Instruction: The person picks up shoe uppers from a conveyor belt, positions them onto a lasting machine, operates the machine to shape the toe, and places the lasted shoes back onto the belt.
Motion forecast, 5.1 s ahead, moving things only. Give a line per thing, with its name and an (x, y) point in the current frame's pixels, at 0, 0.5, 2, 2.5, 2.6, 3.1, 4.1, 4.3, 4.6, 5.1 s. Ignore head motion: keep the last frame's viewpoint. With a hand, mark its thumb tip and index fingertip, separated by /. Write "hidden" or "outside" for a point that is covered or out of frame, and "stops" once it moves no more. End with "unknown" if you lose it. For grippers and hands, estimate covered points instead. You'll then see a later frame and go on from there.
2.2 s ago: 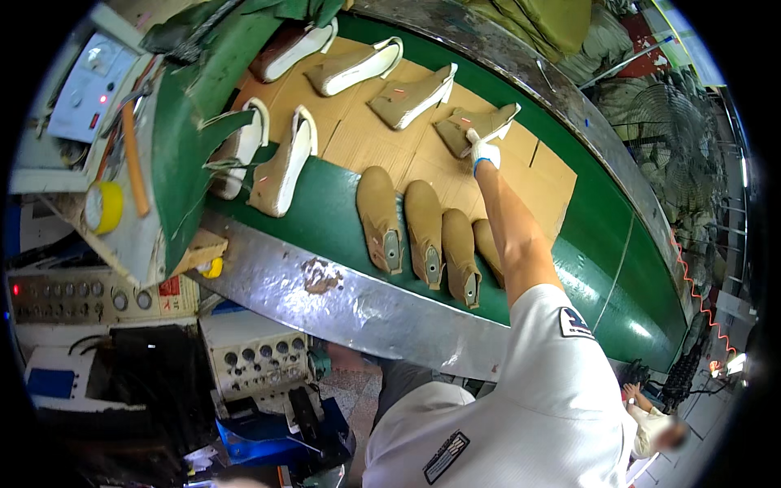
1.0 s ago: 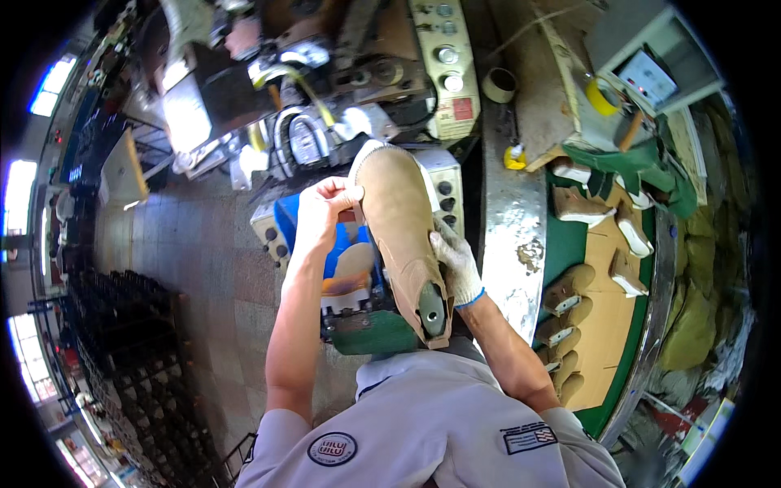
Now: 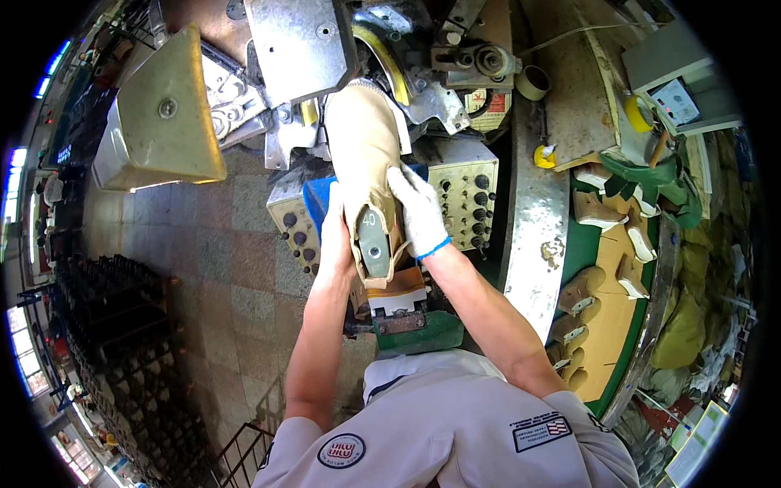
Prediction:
tan shoe upper on last: (366, 181) (358, 177) (367, 178) (372, 196) (372, 196) (372, 196) (372, 196) (372, 196) hidden hidden
tan shoe upper on last: (631, 277) (631, 277) (631, 277) (631, 277) (631, 277) (631, 277) (631, 277) (631, 277) (627, 289) (618, 290)
tan shoe upper on last: hidden hidden hidden hidden hidden (312, 339) (600, 345) (605, 339) (601, 347) (601, 347)
left hand: (332, 187)/(361, 183) (319, 183)/(346, 186) (339, 187)/(368, 190) (369, 285)/(361, 277) (373, 286)/(362, 277) (313, 371)/(315, 344) (538, 284)/(530, 275) (519, 284)/(512, 277) (507, 289)/(498, 283) (521, 275)/(516, 268)
right hand: (392, 172)/(387, 161) (382, 157)/(403, 123) (397, 172)/(393, 168) (520, 247)/(513, 232) (518, 250)/(513, 235) (479, 294)/(451, 255) (617, 317)/(610, 324) (602, 328)/(604, 335) (623, 292)/(618, 303) (610, 303)/(602, 289)

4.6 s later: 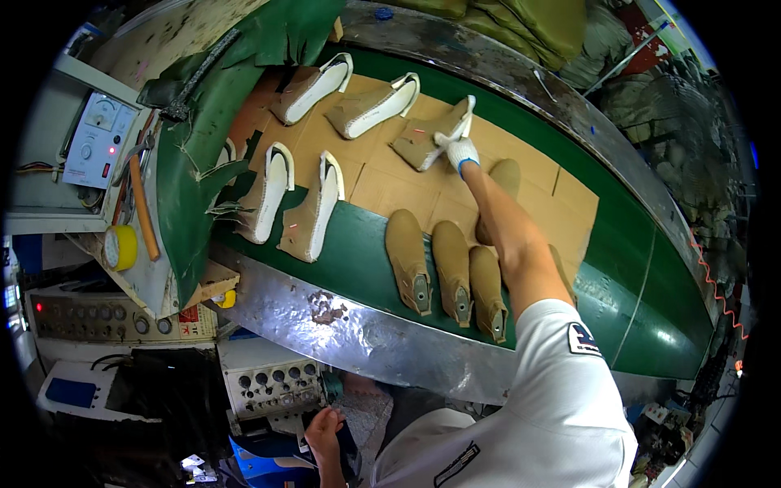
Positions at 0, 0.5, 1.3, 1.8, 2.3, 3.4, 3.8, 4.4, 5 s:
tan shoe upper on last: (432, 138) (385, 238) (251, 486) (233, 480) (233, 479) (287, 471) stops
left hand: (330, 413)/(329, 408) (309, 416)/(308, 407) outside/(233, 486) outside/(237, 479) outside/(238, 481) (270, 474)/(274, 463) (327, 438)/(319, 437) outside (215, 478)/(245, 462)
right hand: (437, 142)/(457, 142) (410, 245)/(390, 243) (241, 485)/(239, 470) (223, 481)/(223, 469) (220, 482)/(209, 462) (244, 462)/(237, 445) (265, 455)/(263, 432) outside outside/(267, 474)

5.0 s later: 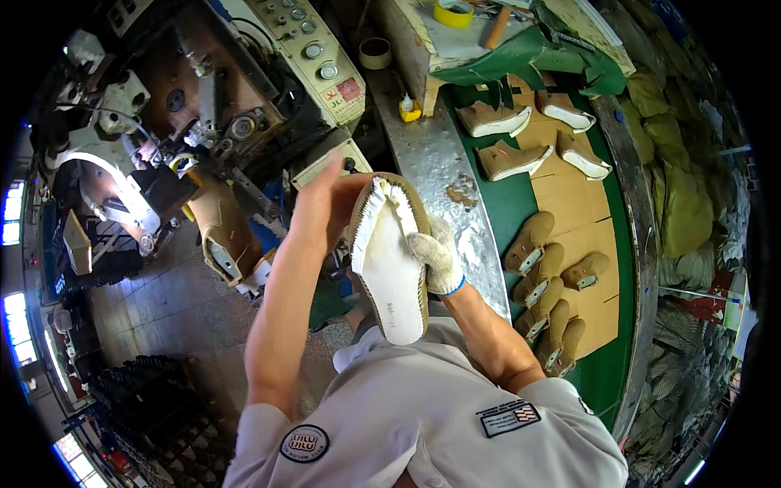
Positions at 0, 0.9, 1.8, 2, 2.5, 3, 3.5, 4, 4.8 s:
tan shoe upper on last: (390, 256) (456, 277) (432, 290) (434, 292) (429, 289) (427, 282) (428, 275) (451, 249) (521, 224)
left hand: (342, 156)/(388, 181) (470, 232)/(479, 240) (447, 270)/(453, 253) (450, 274)/(455, 254) (443, 268)/(450, 250) (399, 203)/(442, 224) (428, 230)/(434, 218) (443, 234)/(439, 217) (266, 307)/(264, 305)
right hand: (416, 241)/(390, 210) (468, 283)/(440, 248) (454, 278)/(424, 257) (453, 275)/(425, 259) (450, 265)/(424, 252) (443, 249)/(415, 242) (449, 256)/(419, 237) (465, 222)/(449, 214) (511, 226)/(523, 218)

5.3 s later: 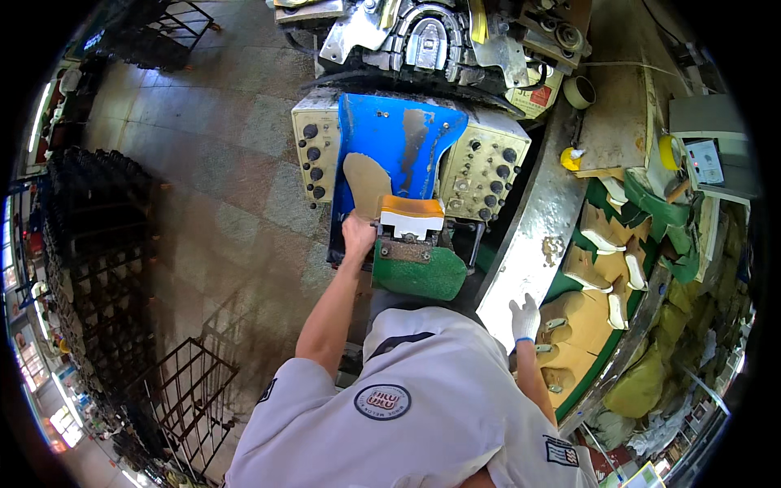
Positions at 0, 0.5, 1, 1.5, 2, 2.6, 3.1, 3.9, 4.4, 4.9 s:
tan shoe upper on last: (365, 187) (330, 176) (505, 214) (532, 274) (532, 284) (526, 280) (516, 278) (510, 275) (510, 265) (505, 264)
left hand: (372, 218)/(367, 211) (328, 234)/(316, 189) (474, 269)/(485, 192) (541, 247)/(544, 207) (521, 266)/(537, 228) (512, 262)/(522, 234) (498, 247)/(498, 236) (495, 236)/(488, 228) (493, 218)/(483, 220) (491, 216)/(478, 215)
right hand: (513, 301)/(527, 294) (446, 248)/(477, 187) (478, 269)/(540, 209) (557, 332)/(586, 240) (543, 300)/(561, 247) (532, 287)/(555, 248) (521, 282)/(547, 245) (517, 276)/(544, 239) (513, 271)/(545, 232) (509, 272)/(539, 227)

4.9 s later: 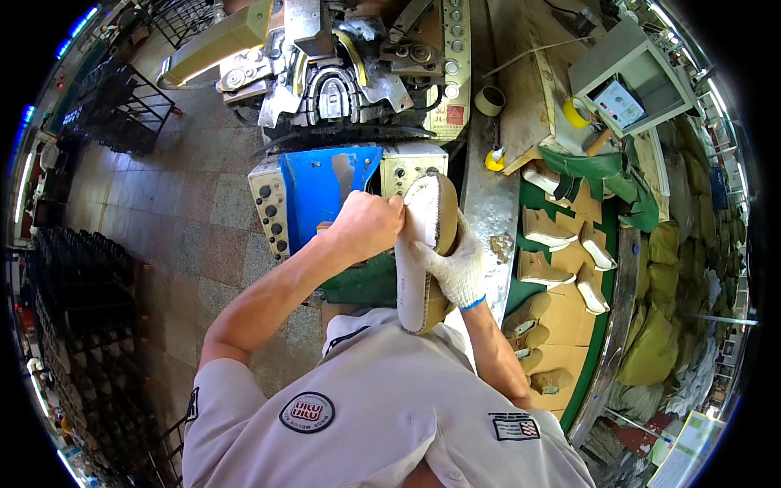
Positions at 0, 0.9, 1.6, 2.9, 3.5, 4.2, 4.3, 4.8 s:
tan shoe upper on last: (426, 250) (422, 257) (433, 278) (417, 315) (413, 324) (466, 249) (446, 235) (383, 162)
left hand: (398, 213)/(388, 215) (388, 187)/(391, 166) (396, 207)/(411, 190) (380, 266)/(382, 254) (388, 278)/(381, 272) (392, 254)/(396, 235) (408, 293)/(416, 263) (380, 234)/(370, 213)
right hand: (416, 245)/(439, 207) (425, 258)/(434, 214) (446, 276)/(424, 243) (438, 322)/(387, 288) (425, 329)/(378, 287) (487, 238)/(430, 209) (468, 220)/(418, 198) (408, 173)/(396, 164)

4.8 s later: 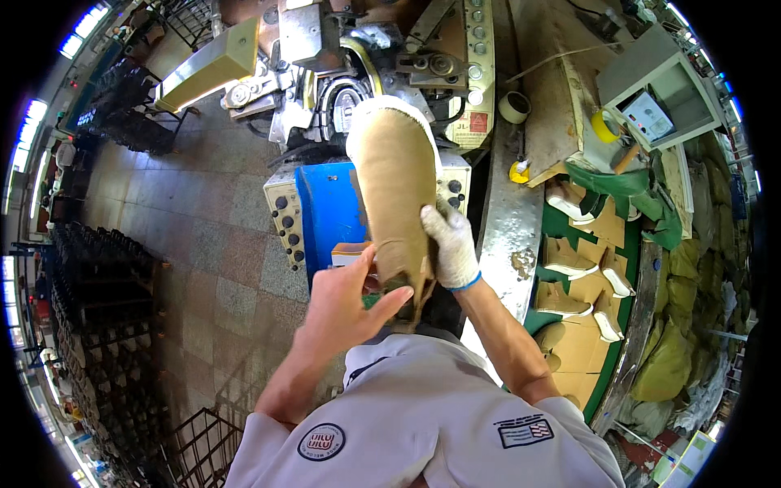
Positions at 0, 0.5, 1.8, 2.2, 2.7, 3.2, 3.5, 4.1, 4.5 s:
tan shoe upper on last: (395, 201) (364, 181) (347, 156) (346, 155) (348, 158) (346, 169) (336, 174) (311, 171) (324, 168)
tan shoe upper on last: (560, 300) (560, 300) (560, 300) (560, 300) (560, 300) (560, 300) (560, 300) (550, 308) (556, 316)
left hand: (391, 279)/(382, 253) (332, 152)/(333, 150) (321, 157)/(344, 159) (320, 156)/(347, 165) (323, 161)/(350, 168) (317, 165)/(340, 170) (307, 188)/(310, 179) (311, 176)/(294, 158) (328, 187)/(313, 165)
right hand: (424, 209)/(412, 193) (393, 170)/(383, 163) (371, 147)/(362, 147) (372, 149)/(362, 151) (372, 150)/(361, 154) (385, 159)/(379, 158) (480, 231)/(476, 226) (542, 315)/(537, 325) (555, 319)/(547, 310)

